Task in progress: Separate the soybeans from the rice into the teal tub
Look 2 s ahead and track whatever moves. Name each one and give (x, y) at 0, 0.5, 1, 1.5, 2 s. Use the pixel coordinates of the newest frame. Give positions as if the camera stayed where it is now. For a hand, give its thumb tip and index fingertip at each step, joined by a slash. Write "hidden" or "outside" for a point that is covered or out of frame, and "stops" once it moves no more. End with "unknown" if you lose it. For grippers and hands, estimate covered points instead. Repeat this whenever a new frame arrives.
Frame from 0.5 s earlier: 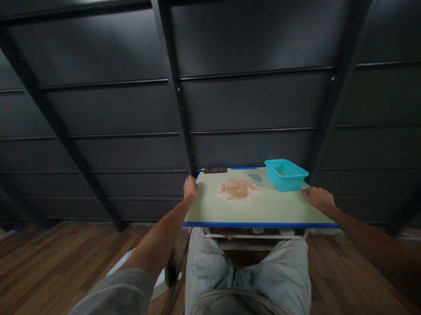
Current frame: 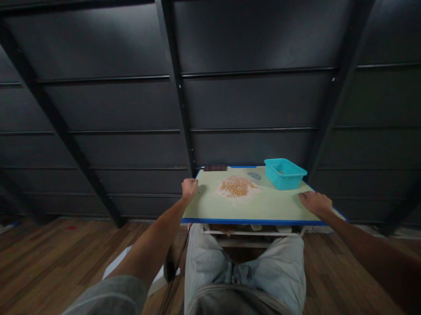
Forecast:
left hand: (198, 180)/(196, 186) (195, 192)/(192, 200) (195, 194)/(192, 201) (193, 193)/(191, 199) (193, 184)/(195, 185)
right hand: (301, 194)/(304, 199) (301, 199)/(304, 203) (309, 198)/(311, 207) (314, 198)/(318, 202) (312, 194)/(315, 201)

